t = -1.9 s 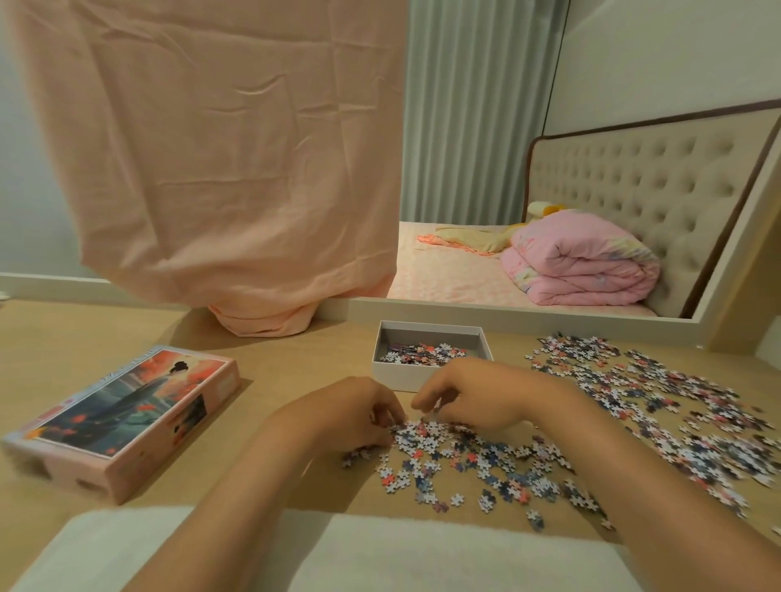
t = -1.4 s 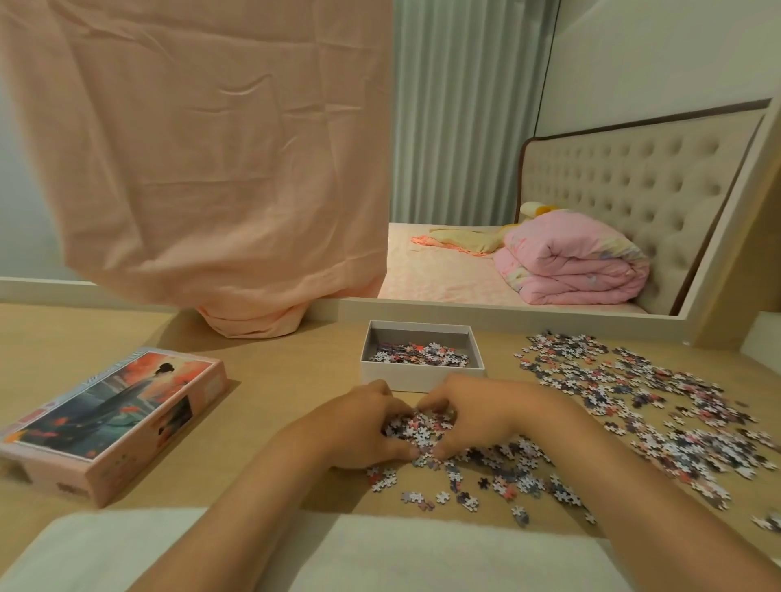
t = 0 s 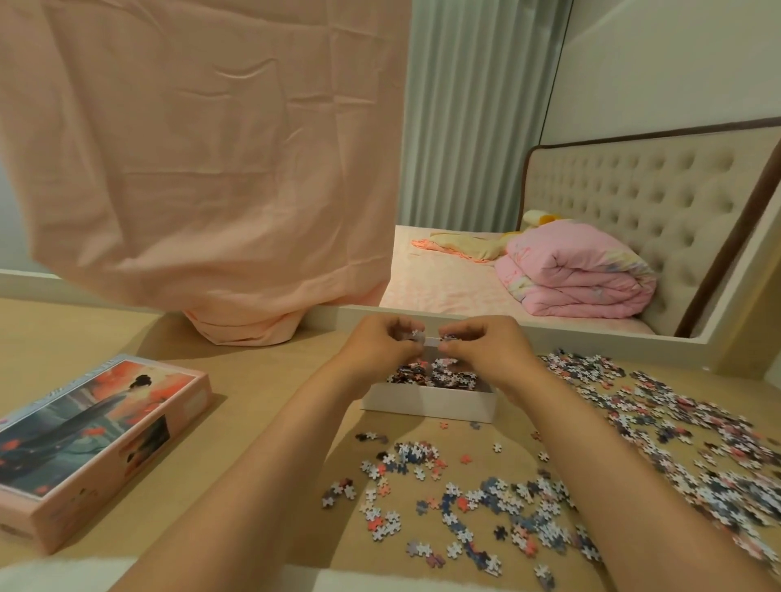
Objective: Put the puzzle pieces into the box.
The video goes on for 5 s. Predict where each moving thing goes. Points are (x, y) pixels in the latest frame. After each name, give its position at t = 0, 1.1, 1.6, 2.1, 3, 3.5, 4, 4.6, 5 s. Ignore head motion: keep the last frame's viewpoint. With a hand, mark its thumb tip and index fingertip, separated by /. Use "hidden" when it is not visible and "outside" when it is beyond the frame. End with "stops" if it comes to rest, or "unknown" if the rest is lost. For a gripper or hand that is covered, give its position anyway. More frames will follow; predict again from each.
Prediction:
handful of puzzle pieces: hidden (489, 498) (493, 498) (472, 472) (439, 472) (418, 459) (411, 442) (425, 340) (425, 365)
left hand: (419, 344)/(423, 331) (441, 370)/(447, 373) (491, 530)/(478, 435) (486, 506)/(479, 434) (432, 534)/(417, 414) (427, 486)/(424, 436) (413, 452)/(416, 434) (427, 338)/(432, 338) (400, 346)/(426, 333)
right hand: (440, 347)/(439, 334) (465, 397)/(448, 396) (507, 496)/(476, 436) (482, 497)/(461, 438) (480, 495)/(471, 417) (419, 486)/(418, 438) (421, 455)/(416, 442) (431, 346)/(425, 333) (444, 358)/(424, 348)

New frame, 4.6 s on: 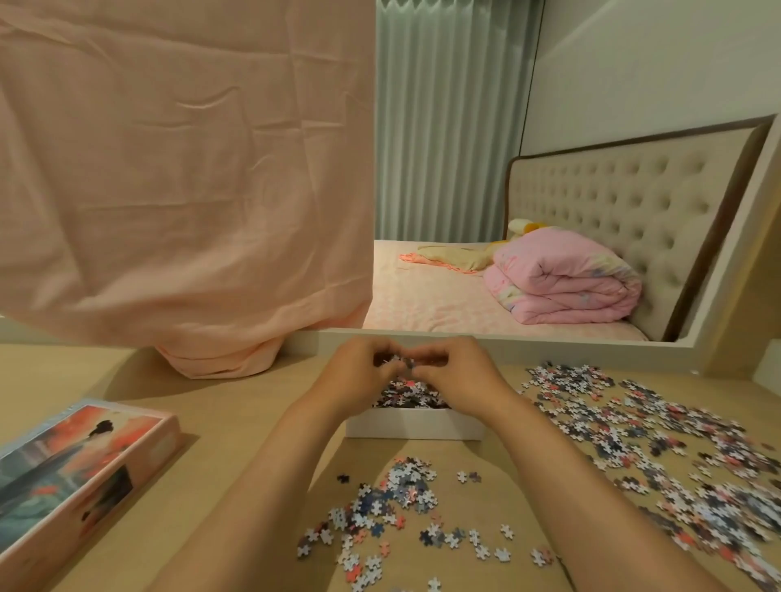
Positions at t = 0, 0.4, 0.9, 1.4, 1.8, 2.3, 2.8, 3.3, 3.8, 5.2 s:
handful of puzzle pieces: (405, 364) (408, 390) hidden hidden hidden hidden hidden hidden hidden hidden
handful of puzzle pieces: (397, 491) (397, 491) (397, 491) (397, 491) (394, 506) (395, 516) (387, 503) (392, 456) (403, 362) hidden
left hand: (407, 362)/(413, 362) (381, 371)/(408, 356) (375, 382)/(403, 357) (383, 457)/(391, 445) (382, 559)/(370, 466) (371, 591)/(356, 474) (393, 543)/(392, 487) (393, 482)/(388, 468) (400, 363)/(409, 361) (402, 417)/(404, 371)
right hand: (412, 370)/(405, 357) (427, 381)/(406, 372) (416, 386)/(396, 384) (407, 480)/(383, 471) (439, 492)/(427, 490) (440, 583)/(465, 532) (388, 550)/(388, 486) (398, 494)/(396, 468) (411, 362)/(408, 353) (404, 393)/(400, 383)

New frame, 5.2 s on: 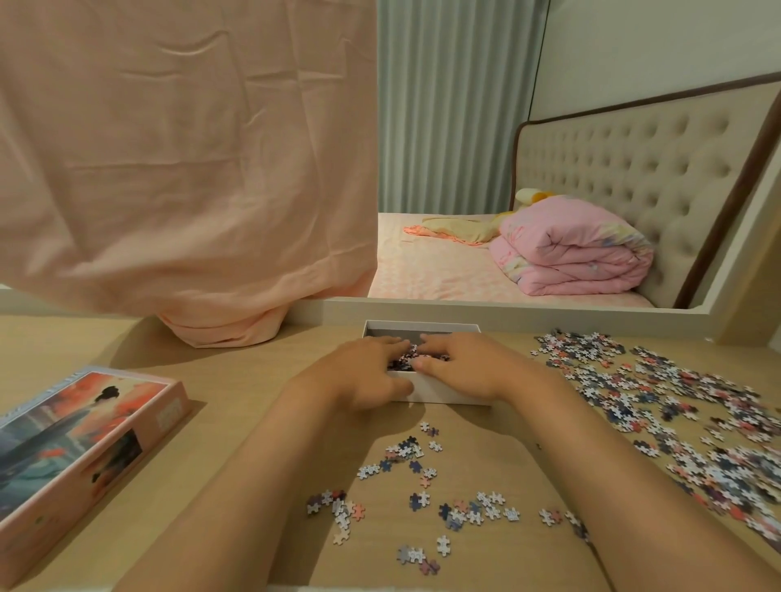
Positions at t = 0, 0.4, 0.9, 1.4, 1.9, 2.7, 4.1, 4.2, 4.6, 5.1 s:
handful of puzzle pieces: (417, 488) (417, 488) (414, 469) (405, 467) (400, 461) (550, 473) (529, 471) (529, 471) (529, 471) (591, 492)
left hand: (409, 383)/(410, 338) (388, 393)/(387, 381) (376, 495)/(391, 480) (373, 497)/(376, 484) (386, 461)/(397, 450) (613, 560)/(556, 421) (490, 405)/(507, 397) (484, 390)/(495, 358) (485, 393)/(486, 346) (671, 563)/(657, 504)
right hand: (411, 359)/(406, 349) (402, 415)/(391, 399) (400, 539)/(386, 446) (384, 528)/(394, 424) (388, 483)/(388, 456) (564, 472)/(571, 415) (553, 405)/(533, 405) (558, 401)/(544, 381) (545, 423)/(529, 403) (609, 423)/(583, 406)

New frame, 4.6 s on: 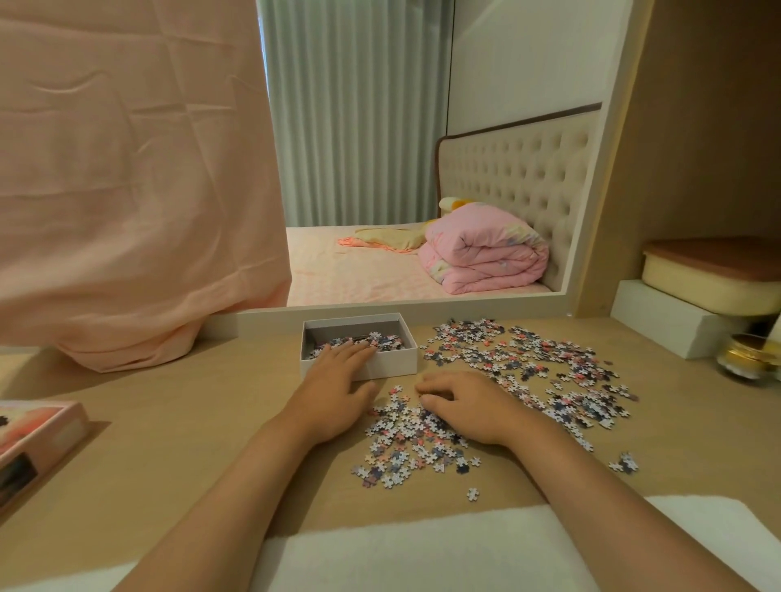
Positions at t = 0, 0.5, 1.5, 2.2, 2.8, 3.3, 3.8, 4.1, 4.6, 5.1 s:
open white cardboard box: (359, 347) (359, 347) (359, 347) (384, 363) stops
handful of puzzle pieces: (410, 437) (453, 441) (409, 429) (402, 436) (417, 431) (401, 421) (387, 394) (382, 350) hidden hidden
left hand: (374, 376)/(376, 337) (491, 476)/(490, 438) (401, 407)/(409, 386) (375, 389)/(379, 349) (407, 426)/(402, 382) (397, 428)/(406, 405) (383, 419)/(388, 404) (369, 363)/(372, 353) (383, 342)/(386, 352) (362, 418)/(364, 391)
right hand: (421, 393)/(413, 380) (468, 385)/(450, 375) (418, 398)/(397, 389) (452, 372)/(424, 354) (447, 402)/(432, 403) (399, 429)/(396, 402) (405, 392)/(395, 374) (399, 342)/(394, 319) (402, 350)/(393, 348) (389, 384)/(366, 383)

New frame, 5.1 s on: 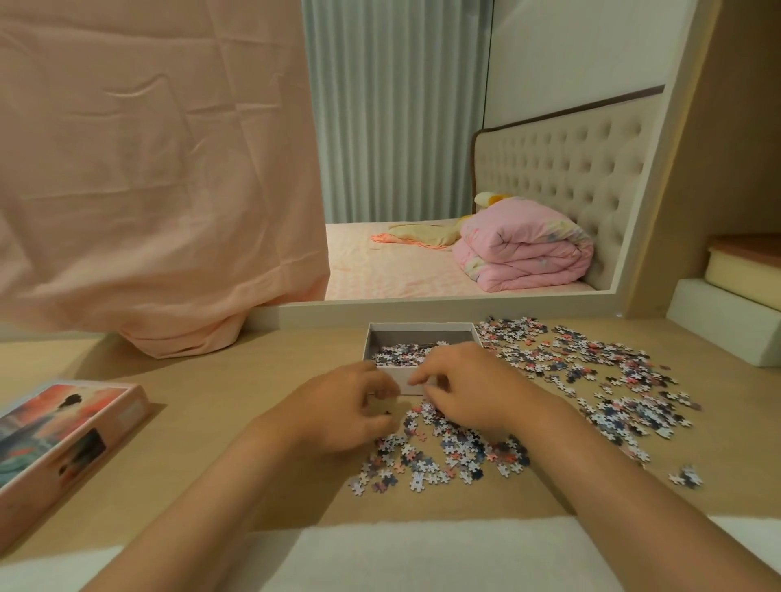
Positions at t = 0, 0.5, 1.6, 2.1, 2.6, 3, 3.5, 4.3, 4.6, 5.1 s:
handful of puzzle pieces: (430, 439) (427, 430) (420, 358) (413, 351) hidden hidden hidden hidden hidden hidden
handful of puzzle pieces: hidden hidden (453, 450) (453, 450) (453, 450) (453, 450) (465, 445) (454, 438) (428, 437) (415, 430)
left hand: (402, 413)/(404, 385) (419, 443)/(417, 402) (412, 366)/(411, 365) (408, 345)/(419, 339) (409, 365)/(417, 354) (401, 378)/(411, 359) (483, 469)/(479, 425) (490, 473)/(475, 428) (443, 478)/(442, 411) (416, 491)/(410, 395)
right hand: (430, 380)/(406, 378) (437, 438)/(416, 395) (432, 367)/(430, 363) (427, 339)/(419, 335) (423, 353)/(417, 356) (454, 393)/(444, 381) (490, 470)/(481, 436) (467, 457)/(469, 451) (480, 478)/(478, 449) (440, 443)/(436, 405)

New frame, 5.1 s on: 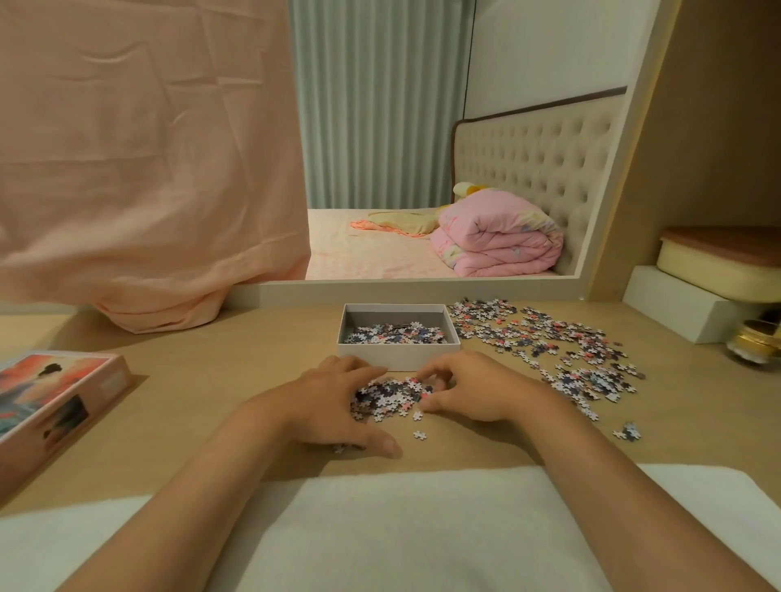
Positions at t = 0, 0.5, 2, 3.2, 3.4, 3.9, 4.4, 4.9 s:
handful of puzzle pieces: (393, 398) (390, 394) (388, 323) hidden hidden hidden hidden hidden
left hand: (394, 446)/(389, 365) (377, 413)/(371, 369) (384, 320)/(389, 305) (380, 334)/(391, 335) (382, 335)/(389, 323) (359, 351)/(362, 349) (382, 419)/(383, 385) (368, 427)/(362, 388)
right hand: (416, 406)/(413, 374) (389, 415)/(401, 360) (396, 313)/(382, 306) (385, 338)/(412, 351) (386, 344)/(385, 329) (388, 371)/(367, 372) (405, 416)/(386, 372) (388, 433)/(397, 403)

